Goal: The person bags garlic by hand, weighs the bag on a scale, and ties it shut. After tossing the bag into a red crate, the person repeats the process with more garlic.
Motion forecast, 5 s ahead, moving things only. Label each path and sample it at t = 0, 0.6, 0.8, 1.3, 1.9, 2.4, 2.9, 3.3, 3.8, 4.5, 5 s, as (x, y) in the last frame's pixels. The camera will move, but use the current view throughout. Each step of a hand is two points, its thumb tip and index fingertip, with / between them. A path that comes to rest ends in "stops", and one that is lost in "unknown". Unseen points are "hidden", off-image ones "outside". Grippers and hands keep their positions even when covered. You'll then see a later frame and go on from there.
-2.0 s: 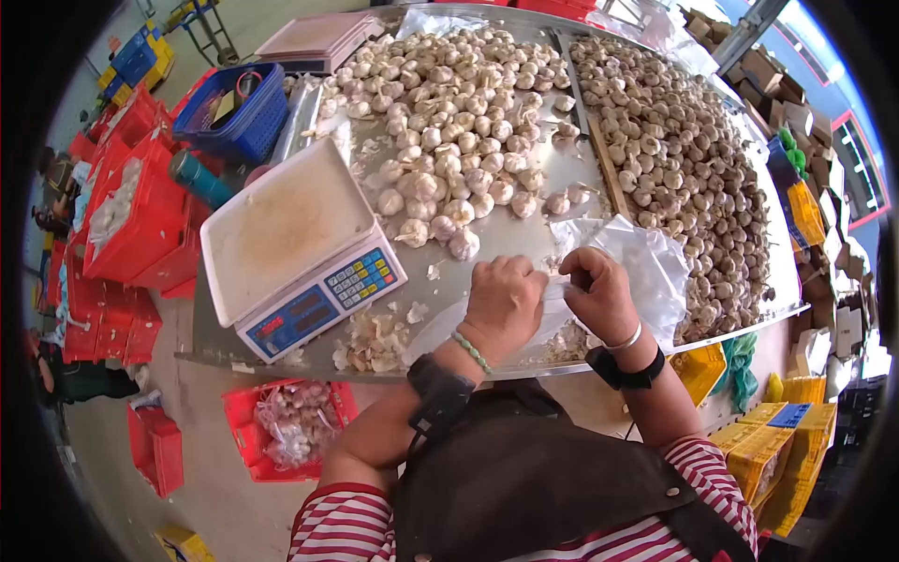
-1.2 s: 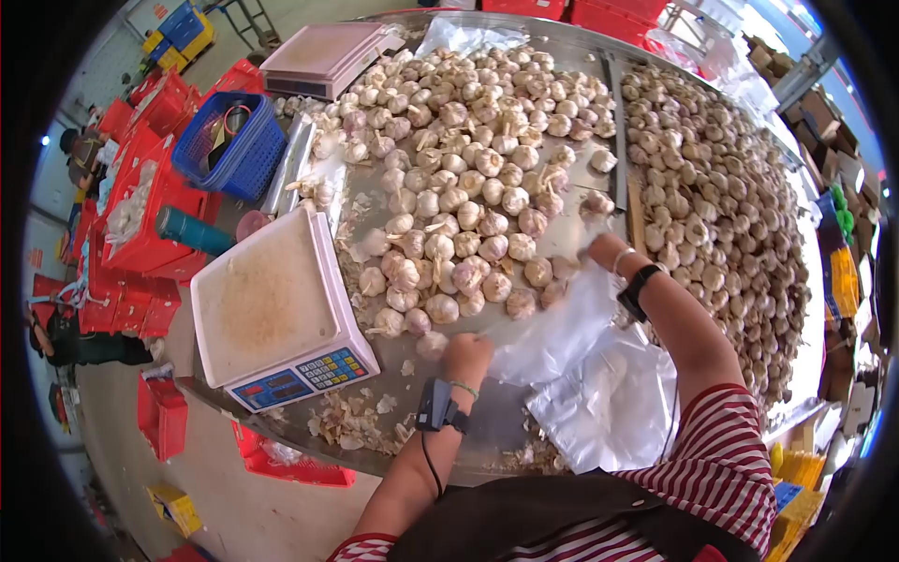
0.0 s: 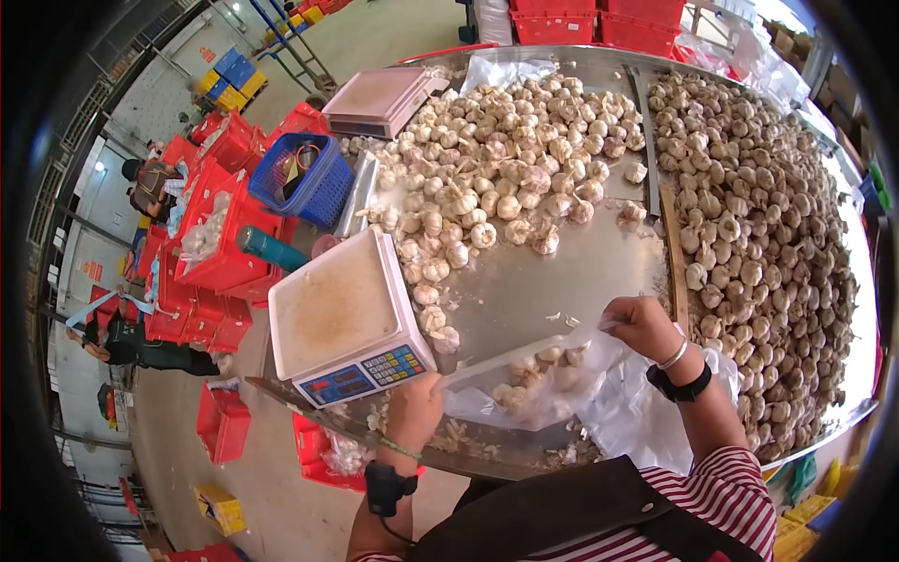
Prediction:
clear plastic bag: (531, 382) (302, 318) (313, 318) (300, 319) (306, 306) (306, 306) (306, 306) (306, 306) (310, 307) (373, 353) (553, 424)
garlic bulb: (518, 232) (518, 232) (518, 232) (518, 230) (503, 416) (749, 501) hidden hidden hidden hidden hidden
left hand: (434, 389)/(438, 381) (230, 343)/(236, 338) (248, 339)/(251, 331) (243, 334)/(237, 324) (499, 450)/(501, 407) (568, 453)/(573, 441) (520, 463)/(518, 451) (346, 459)/(346, 455) (259, 330)/(248, 317) (231, 313)/(237, 309) (491, 430)/(486, 425)
right hand: (612, 322)/(612, 320) (333, 286)/(343, 280) (378, 282)/(386, 267) (519, 244)/(513, 230) (534, 424)/(486, 382) (757, 503)/(753, 499) (810, 367)/(807, 351) (456, 312)/(455, 296) (350, 269)/(335, 242) (586, 289)/(557, 248) (611, 419)/(634, 359)

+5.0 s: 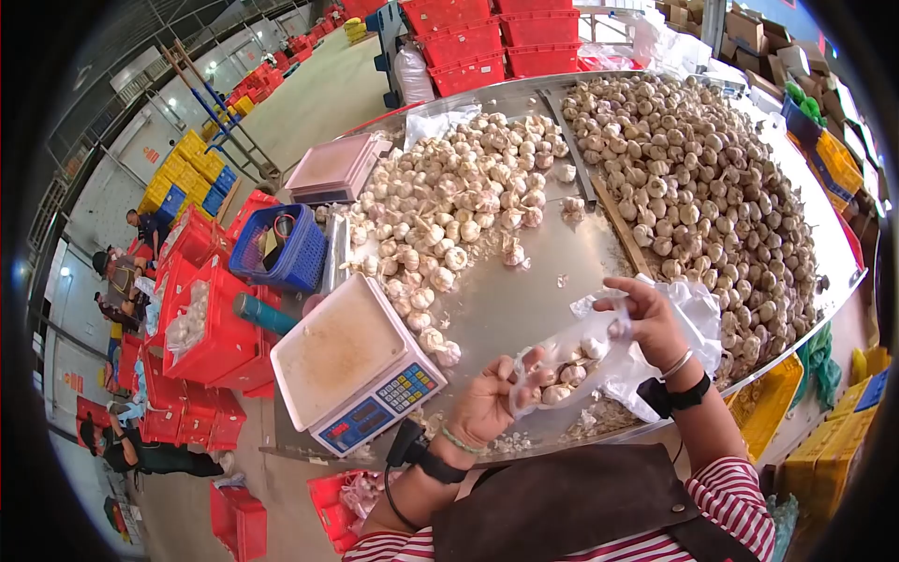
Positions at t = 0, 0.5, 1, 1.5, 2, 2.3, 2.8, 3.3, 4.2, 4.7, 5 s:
clear plastic bag: (566, 368) (556, 369) (561, 365) (557, 362) (558, 356) (556, 365) (513, 426) (371, 516) hidden hidden hidden
pile of white garlic bulbs: (449, 197) (449, 197) (449, 197) (449, 197) (449, 197) (449, 197) (449, 197) (449, 197) (460, 181) (465, 196) (471, 203)
left hand: (517, 380)/(511, 372) (554, 338)/(565, 334) (501, 335)/(510, 336) (495, 370)/(496, 363) (518, 345)/(528, 342) (504, 361)/(513, 374) (463, 448)/(466, 441) (332, 506)/(325, 502) (418, 216)/(396, 217) (440, 217)/(419, 219) (487, 224)/(470, 224)
right hand: (610, 331)/(606, 283) (563, 365)/(546, 312) (604, 339)/(584, 320) (617, 306)/(610, 292) (602, 343)/(594, 319) (613, 323)/(604, 319) (530, 364)/(489, 342) (588, 307)/(569, 294) (563, 168)/(559, 147) (516, 172)/(521, 151) (500, 208)/(495, 191)

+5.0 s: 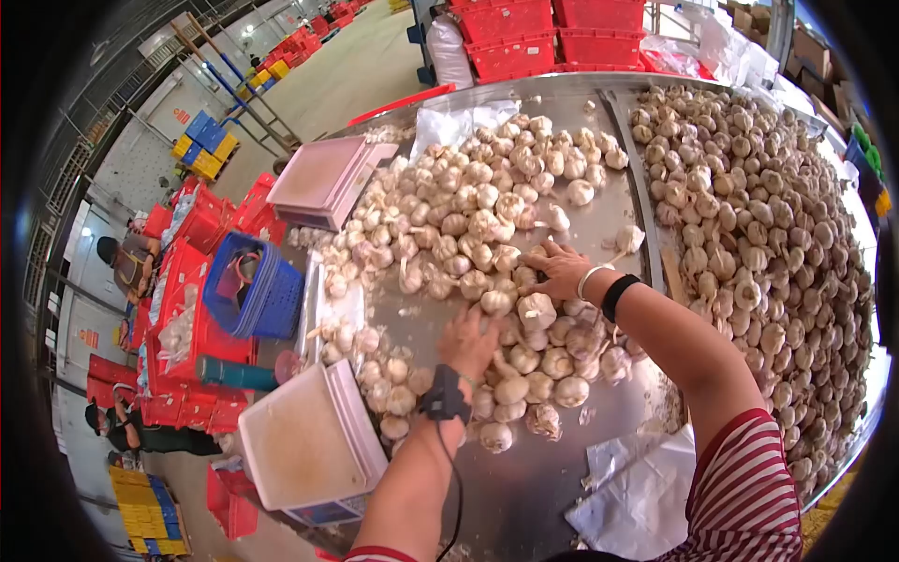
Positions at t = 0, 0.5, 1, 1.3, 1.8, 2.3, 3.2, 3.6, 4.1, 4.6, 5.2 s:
clear plastic bag: hidden hidden hidden hidden hidden (713, 486) outside outside outside outside outside
pile of white garlic bulbs: (485, 267) (500, 297) (508, 288) (501, 300) stops
left hand: (499, 318)/(477, 306) (424, 409)/(396, 397) (495, 347)/(474, 326) (486, 426)/(485, 413) (612, 518)/(613, 509) (687, 521)/(694, 482) outside/(595, 560) outside outside outside outside
right hand: (524, 294)/(521, 257) (644, 344)/(656, 302) (580, 385)/(606, 335) (627, 499)/(655, 466) (631, 519)/(642, 503) (703, 509)/(705, 505) outside outside outside outside outside

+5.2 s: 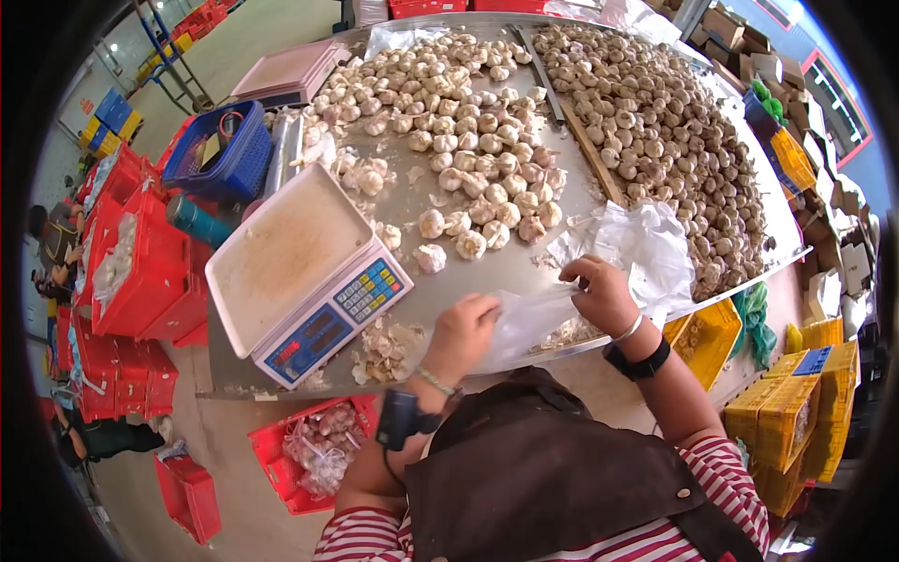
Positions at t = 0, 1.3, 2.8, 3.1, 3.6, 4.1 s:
clear plastic bag: (523, 326) (526, 142) (235, 264) (213, 279) (194, 292) (200, 300)
garlic bulb: hidden hidden hidden hidden (196, 292) (194, 315)
left hand: (499, 313)/(498, 309) (453, 135)/(447, 139) (183, 293)/(184, 290) (178, 298)/(179, 293) (168, 301)/(168, 291) (169, 335)/(168, 325)
right hand: (579, 290)/(568, 279) (583, 127)/(588, 131) (398, 242)/(386, 219) (427, 191)/(422, 177) (232, 280)/(198, 271) (288, 218)/(243, 162)

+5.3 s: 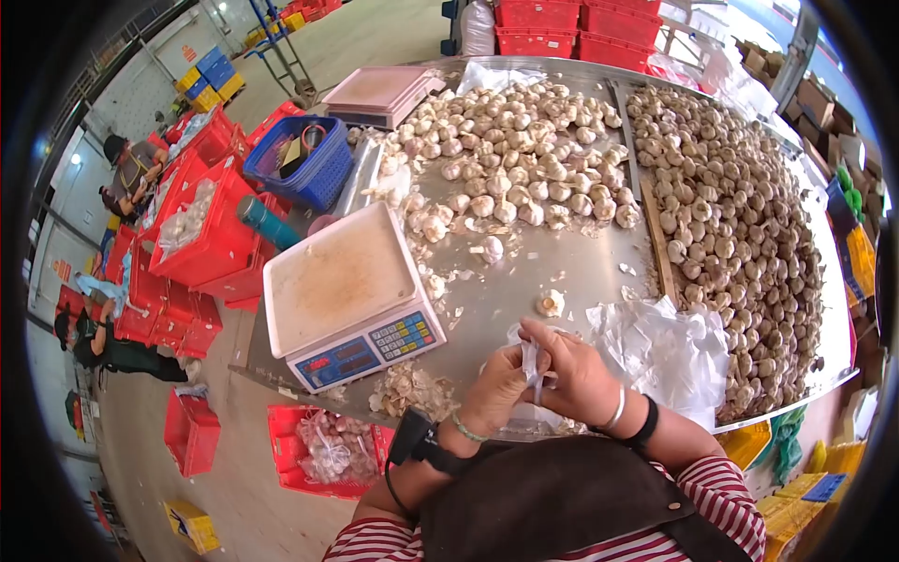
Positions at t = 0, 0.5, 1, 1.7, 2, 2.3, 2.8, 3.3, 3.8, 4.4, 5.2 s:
clear plastic bag: (534, 386) (552, 368) (548, 362) (495, 401) (366, 458) (297, 473) (261, 450) hidden hidden hidden hidden
clear plastic bag: hidden hidden hidden hidden hidden hidden hidden (647, 358) (802, 351) (636, 334) (596, 334)
left hand: (535, 367)/(549, 365) (490, 324)/(499, 349) (518, 367)/(533, 347) (487, 361)/(480, 361) (387, 442)/(390, 434) (284, 457)/(288, 458) (420, 458)/(418, 459) (596, 370)/(592, 368) (656, 372)/(668, 347) (610, 314)/(624, 316) (488, 246)/(461, 234)
right hand: (531, 387)/(527, 322) (580, 360)/(562, 326) (598, 342)/(590, 286) (550, 339)/(540, 312) (379, 432)/(360, 374) (415, 318)/(408, 301) (639, 349)/(644, 336) (653, 342)/(655, 343) (807, 360)/(803, 347) (651, 359)/(649, 338) (627, 316)/(631, 318)

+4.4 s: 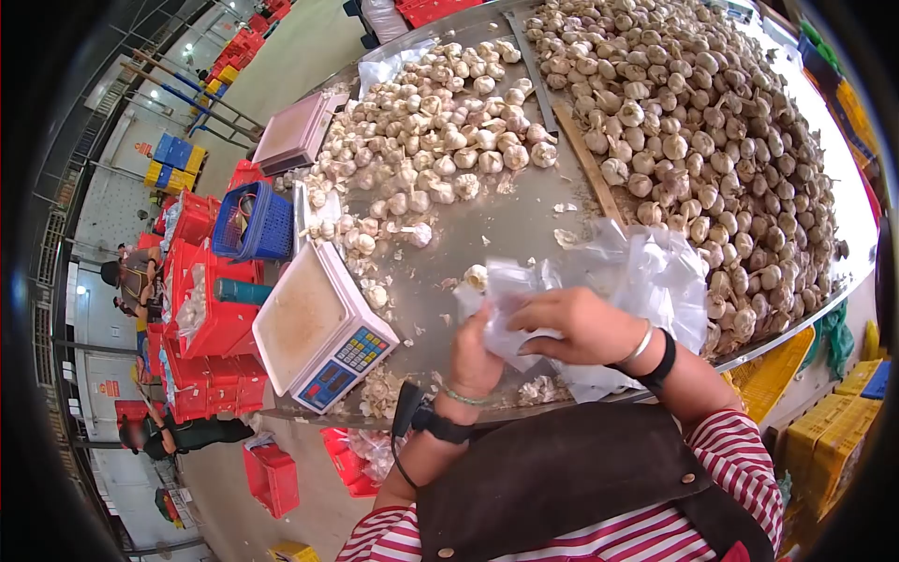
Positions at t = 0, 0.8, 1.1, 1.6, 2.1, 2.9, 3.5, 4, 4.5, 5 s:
clear plastic bag: (517, 312) (500, 311) (519, 211) (518, 217) (509, 242) (482, 355) (485, 398) (495, 265) (453, 159) (448, 262)
pile of white garlic bulbs: (421, 133) (421, 133) (433, 138) (437, 145) (433, 136) stops
left hand: (480, 298)/(514, 288) (390, 252)/(370, 247) (377, 191)/(361, 191) (423, 179)/(416, 179) (432, 229)/(419, 215) (399, 383)/(390, 359) (433, 381)/(439, 384) (427, 242)/(426, 247) (387, 159)/(387, 162) (348, 282)/(354, 290)
right hand: (536, 339)/(525, 317) (530, 282)/(536, 283) (537, 160)/(540, 157) (503, 171)/(504, 166) (505, 219)/(513, 225) (574, 326)/(563, 319) (544, 355)/(539, 355) (529, 199)/(537, 199) (508, 122)/(511, 122) (517, 202)/(514, 201)

